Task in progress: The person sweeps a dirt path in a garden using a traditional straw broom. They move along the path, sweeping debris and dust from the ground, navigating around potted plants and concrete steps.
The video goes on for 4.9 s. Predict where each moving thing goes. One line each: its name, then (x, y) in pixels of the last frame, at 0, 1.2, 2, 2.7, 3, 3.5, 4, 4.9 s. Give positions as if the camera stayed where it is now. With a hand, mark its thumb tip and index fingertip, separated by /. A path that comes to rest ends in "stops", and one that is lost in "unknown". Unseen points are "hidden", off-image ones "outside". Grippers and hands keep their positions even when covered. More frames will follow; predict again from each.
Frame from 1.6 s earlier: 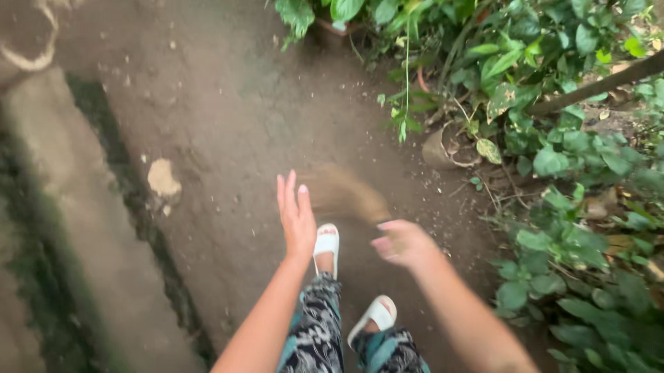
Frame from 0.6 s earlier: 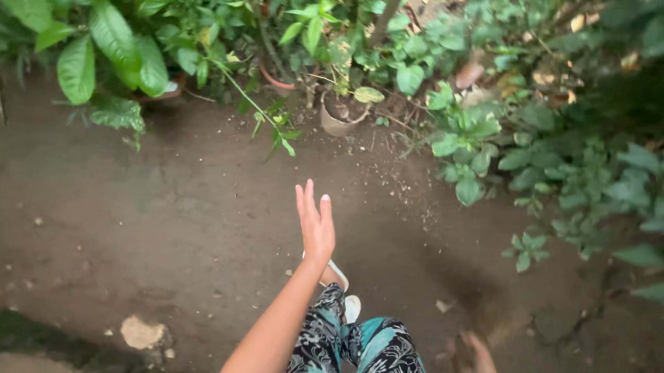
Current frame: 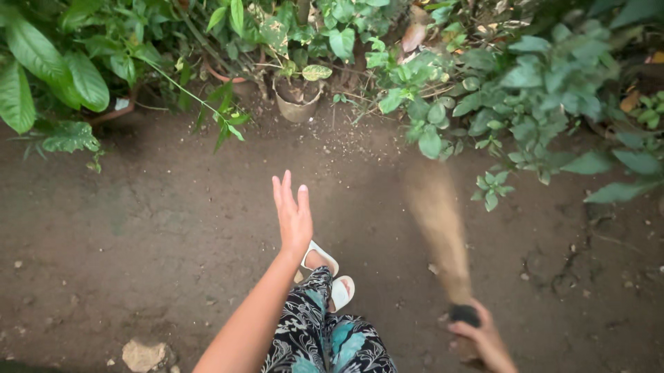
straw broom: (446, 254) (338, 187) (361, 164) (321, 206) (278, 183) (293, 172) (386, 275) (346, 274)
left hand: (303, 189)/(286, 172) (268, 162)/(260, 145) (228, 142)/(225, 128) (212, 136)/(210, 124) (207, 132)/(207, 120) (221, 133)/(222, 119) (231, 156)/(232, 141) (173, 178)/(174, 158)
right hand: (454, 323)/(459, 302) (345, 242)/(355, 218) (342, 213)/(367, 195) (288, 240)/(298, 235) (289, 251)/(304, 223) (271, 210)/(291, 202) (354, 334)/(371, 321) (310, 320)/(343, 310)

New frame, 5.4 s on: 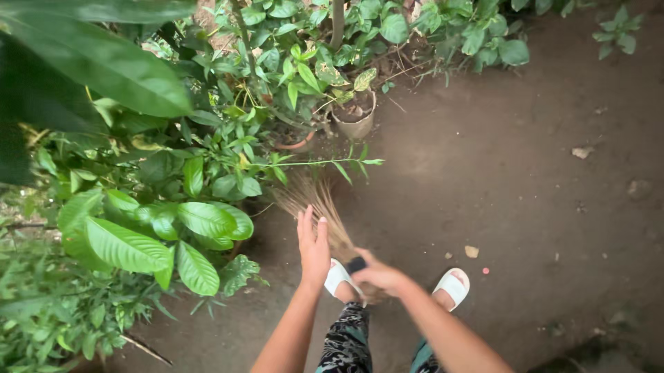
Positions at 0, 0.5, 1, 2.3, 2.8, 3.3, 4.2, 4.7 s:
straw broom: (332, 230) (438, 190) (390, 232) (284, 252) (296, 273) (299, 236) outside outside
left hand: (323, 221)/(310, 207) (295, 221)/(284, 206) (280, 225)/(271, 211) (248, 231)/(239, 218) (248, 254)/(238, 245) (241, 289)/(225, 288) outside outside
right hand: (354, 280)/(354, 249) (416, 228)/(434, 217) (421, 308)/(425, 263) (272, 273)/(275, 271) (330, 308)/(334, 285) (340, 259)/(335, 234) outside outside

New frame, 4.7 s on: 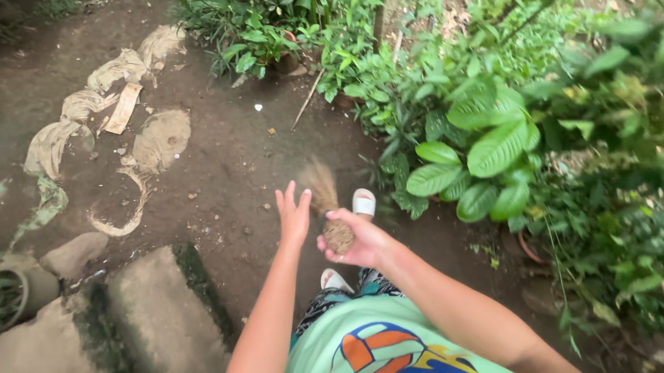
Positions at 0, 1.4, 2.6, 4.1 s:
straw broom: (327, 202) (316, 73) (248, 20) (9, 74)
left hand: (307, 193)/(291, 182) (243, 58)/(249, 62) (198, 48)/(197, 54) outside/(9, 77)
right hand: (331, 214)/(327, 221) (297, 81)/(302, 86) (232, 4)/(242, 16) outside

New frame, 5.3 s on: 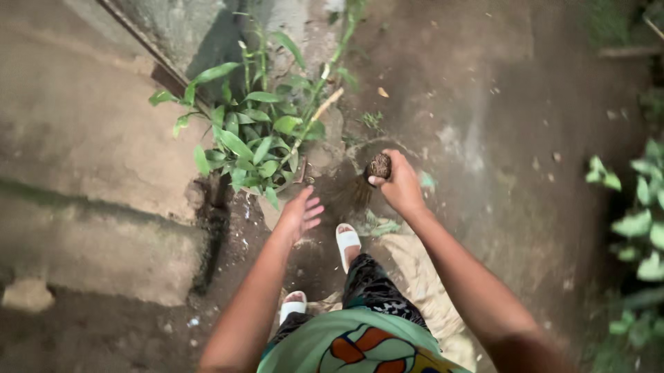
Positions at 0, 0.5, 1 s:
straw broom: (370, 178) (348, 141) (300, 146)
left hand: (309, 189)/(310, 189) (287, 196)/(288, 194) (262, 207)/(266, 208)
right hand: (372, 179)/(385, 152) (343, 132)/(340, 110) (310, 125)/(297, 103)

